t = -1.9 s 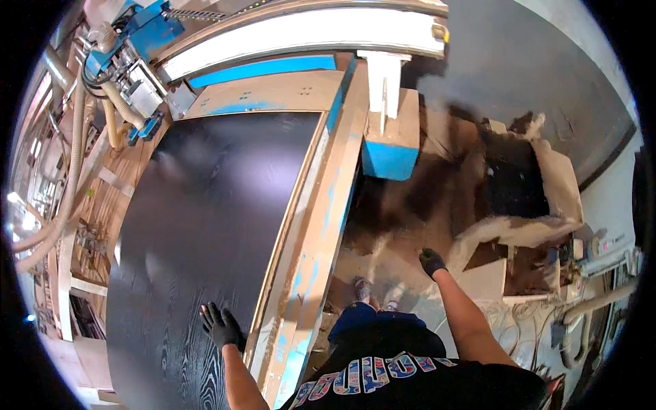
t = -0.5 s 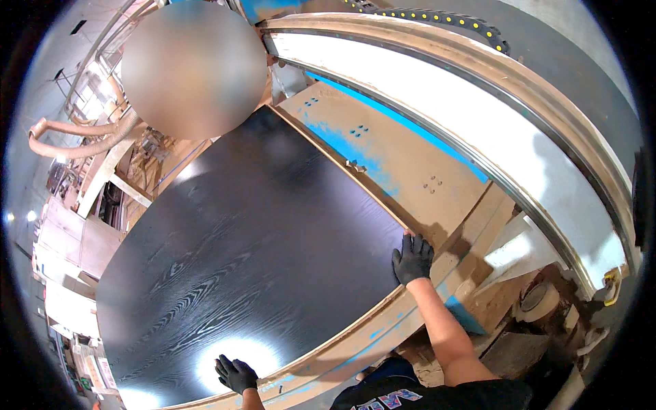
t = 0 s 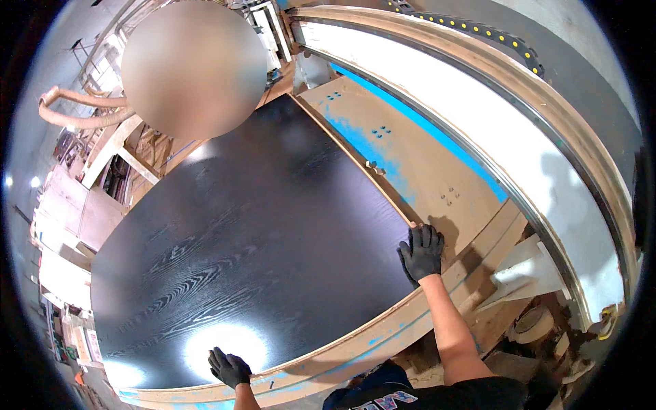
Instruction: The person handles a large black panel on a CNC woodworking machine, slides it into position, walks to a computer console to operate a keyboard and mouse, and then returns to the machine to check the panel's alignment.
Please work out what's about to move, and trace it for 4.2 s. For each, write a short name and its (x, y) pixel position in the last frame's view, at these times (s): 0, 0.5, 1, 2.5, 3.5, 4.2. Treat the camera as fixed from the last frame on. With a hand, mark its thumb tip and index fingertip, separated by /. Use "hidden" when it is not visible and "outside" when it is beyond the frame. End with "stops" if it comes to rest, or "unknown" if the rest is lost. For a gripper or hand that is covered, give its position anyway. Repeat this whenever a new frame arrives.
large black wood-grain panel: (236, 246) (222, 249) (216, 247) (164, 275) stops
left hand: (229, 356)/(216, 350) (231, 356)/(219, 349) (237, 352)/(225, 344) (167, 375)/(162, 371) outside/(154, 408) outside
right hand: (405, 243)/(419, 224) (402, 245)/(416, 217) (407, 249)/(420, 224) (179, 326)/(169, 310) (142, 346)/(140, 335) (117, 350)/(115, 342)

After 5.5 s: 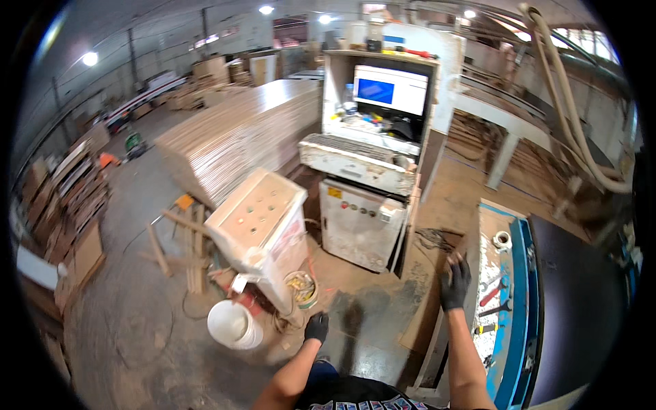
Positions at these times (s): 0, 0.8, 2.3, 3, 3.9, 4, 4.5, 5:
left hand: (324, 315)/(321, 313) (322, 133)/(310, 124) unknown
right hand: (447, 274)/(451, 261) (396, 165)/(401, 158) (396, 175)/(401, 168) stops

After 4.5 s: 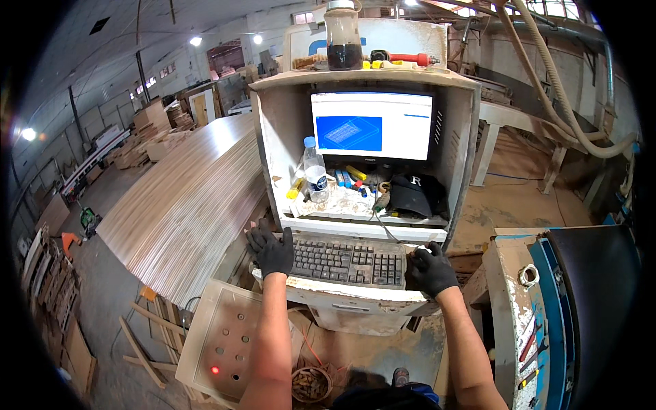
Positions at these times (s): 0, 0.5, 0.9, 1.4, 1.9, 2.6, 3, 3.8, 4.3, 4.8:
right hand: (416, 271)/(418, 253) (415, 270)/(417, 254) (415, 271)/(417, 254) (415, 271)/(418, 253) (414, 271)/(417, 254) (413, 269)/(418, 255) (411, 262)/(418, 250) outside outside outside

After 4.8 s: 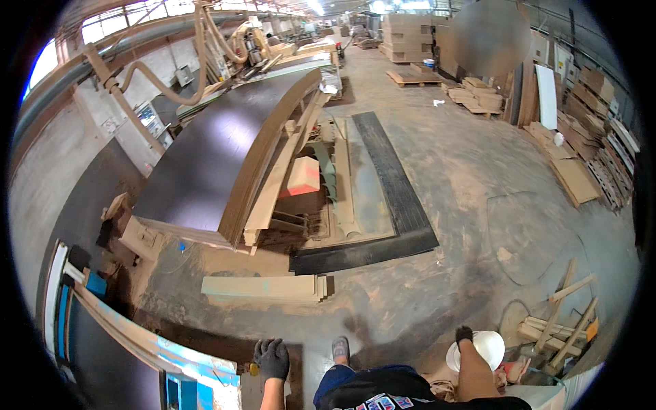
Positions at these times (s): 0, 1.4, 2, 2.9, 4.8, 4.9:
left hand: (283, 349)/(280, 344) (418, 288)/(415, 290) (437, 269)/(432, 270) (415, 277)/(416, 282) (339, 217)/(340, 226) (339, 215)/(339, 225)
right hand: (456, 330)/(454, 330) (440, 311)/(437, 313) (451, 274)/(447, 285) (432, 281)/(431, 286) outside outside

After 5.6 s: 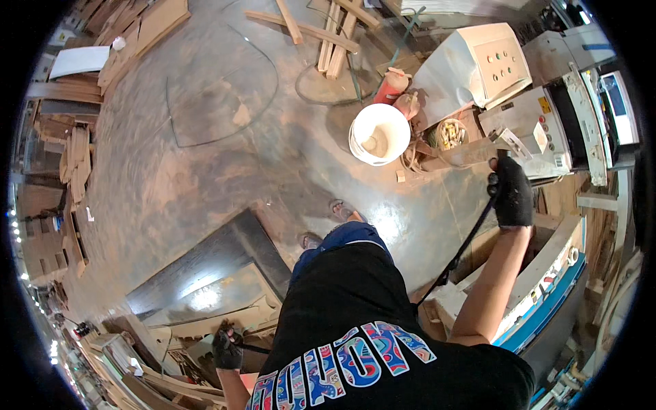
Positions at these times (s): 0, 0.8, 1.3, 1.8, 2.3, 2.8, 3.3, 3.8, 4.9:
left hand: (220, 333)/(226, 322) (245, 311)/(242, 293) (275, 279)/(279, 271) (271, 275)/(279, 275) (269, 278)/(269, 274) (262, 275)/(264, 272) (268, 280)/(270, 279) (286, 280)/(274, 265) (352, 264)/(351, 253)
right hand: (510, 161)/(499, 156) (283, 205)/(289, 204) (283, 268)/(288, 255) (280, 275)/(280, 260) (313, 260)/(307, 245) (393, 273)/(386, 265) (389, 273)/(394, 271) (383, 255)/(386, 260) (378, 248)/(376, 251)

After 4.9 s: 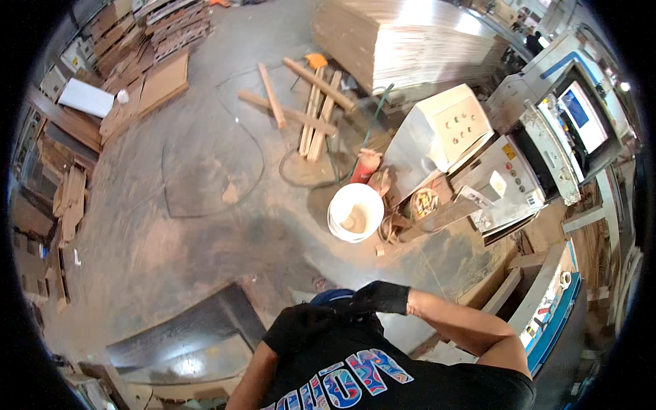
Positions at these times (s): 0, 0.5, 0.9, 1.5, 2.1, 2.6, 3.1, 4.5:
left hand: (329, 323)/(328, 315) (355, 322)/(356, 310) (356, 333)/(354, 317) (348, 335)/(343, 324) (249, 286)/(248, 279) (266, 298)/(266, 291) (340, 309)/(344, 306) (198, 322)/(207, 326)
right hand: (353, 309)/(352, 313) (358, 307)/(354, 311) (366, 312)/(369, 316) (393, 311)/(398, 314) (374, 308)/(371, 313) (367, 304)/(372, 303) (356, 319)/(363, 314) (382, 246)/(376, 253)

